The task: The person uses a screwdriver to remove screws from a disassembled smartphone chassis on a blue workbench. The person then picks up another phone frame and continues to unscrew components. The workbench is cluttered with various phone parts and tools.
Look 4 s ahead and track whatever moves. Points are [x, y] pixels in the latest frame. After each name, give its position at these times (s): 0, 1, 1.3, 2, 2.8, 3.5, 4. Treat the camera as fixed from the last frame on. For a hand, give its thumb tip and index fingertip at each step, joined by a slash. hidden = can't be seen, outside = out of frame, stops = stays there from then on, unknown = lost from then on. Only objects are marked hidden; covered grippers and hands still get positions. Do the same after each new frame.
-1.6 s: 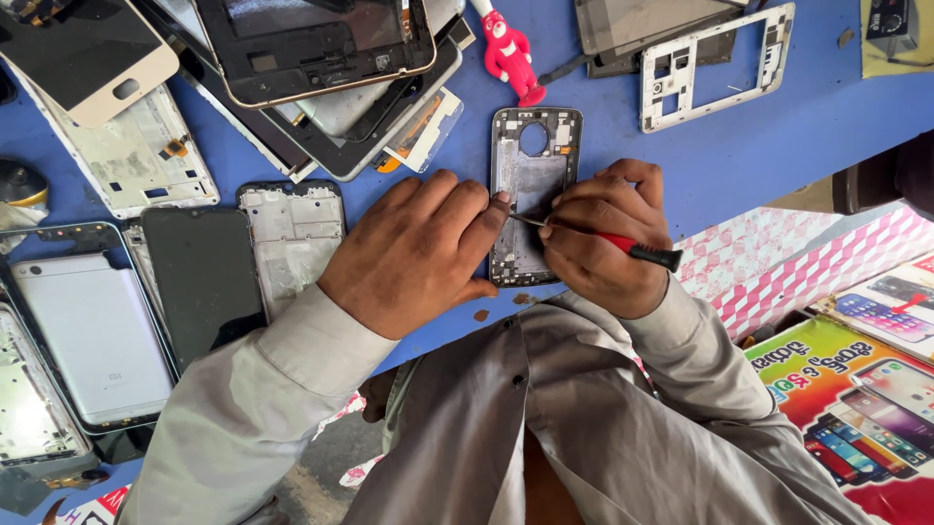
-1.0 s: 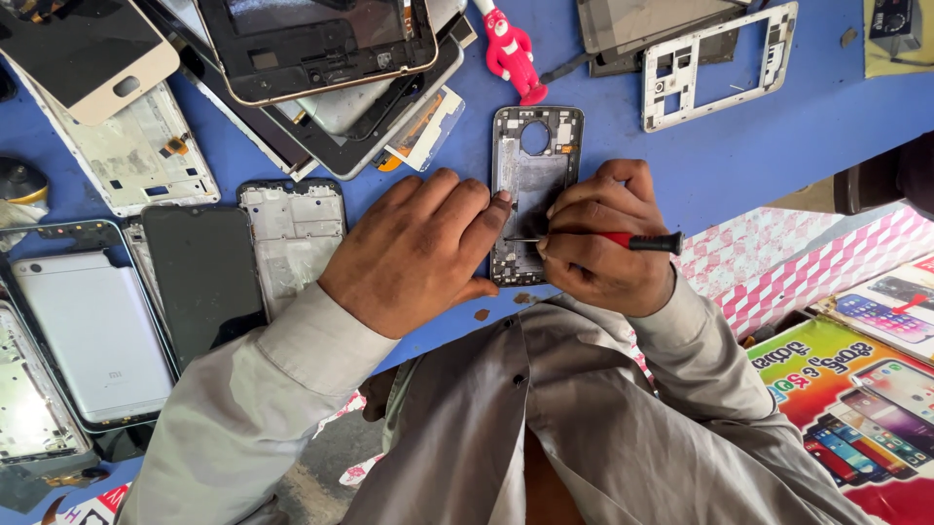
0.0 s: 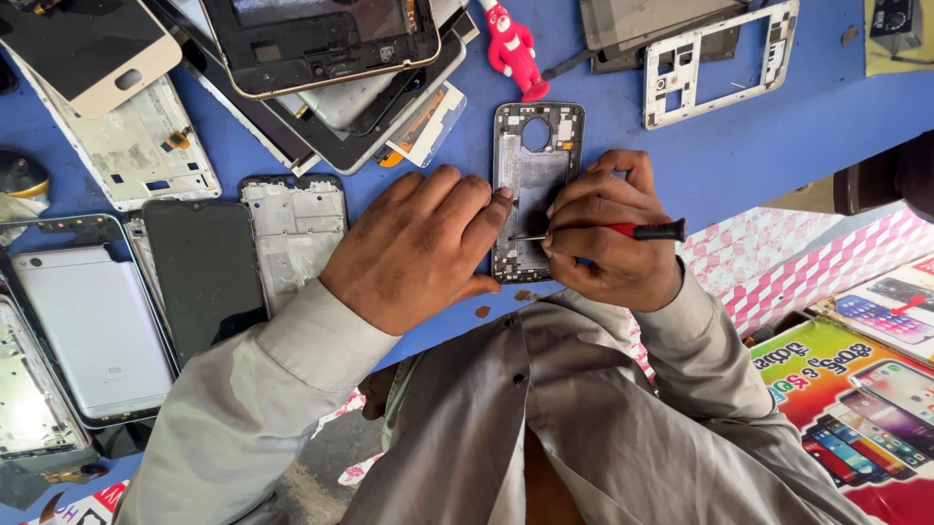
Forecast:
red and black screwdriver: [607, 232] [609, 227] [618, 231] [623, 235] [650, 222] [649, 204] [643, 203]
left hand: [488, 296]/[503, 199] [494, 297]/[502, 203] [507, 280]/[506, 219] [505, 255]/[506, 246] [484, 326]/[487, 302] [316, 364]/[280, 356] [320, 313]/[332, 296]
right hand: [547, 239]/[556, 246] [552, 238]/[563, 242] [553, 240]/[573, 245] [548, 240]/[572, 244] [578, 233]/[609, 232] [582, 217]/[607, 212] [577, 212]/[600, 209]

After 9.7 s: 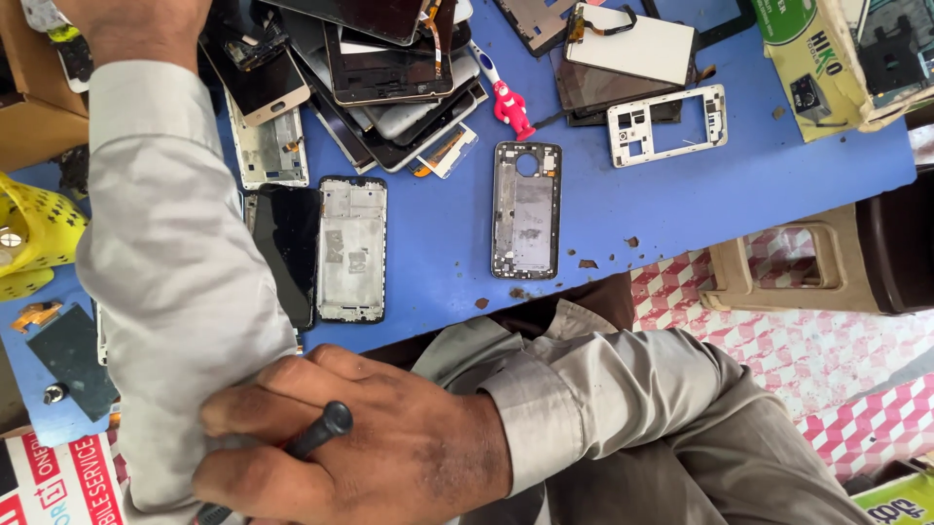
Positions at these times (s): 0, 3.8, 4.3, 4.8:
red and black screwdriver: [277, 467] [220, 507] [211, 513] [467, 299]
right hand: [284, 518]/[236, 474] outside/[187, 504] outside/[162, 522] [408, 329]/[440, 266]

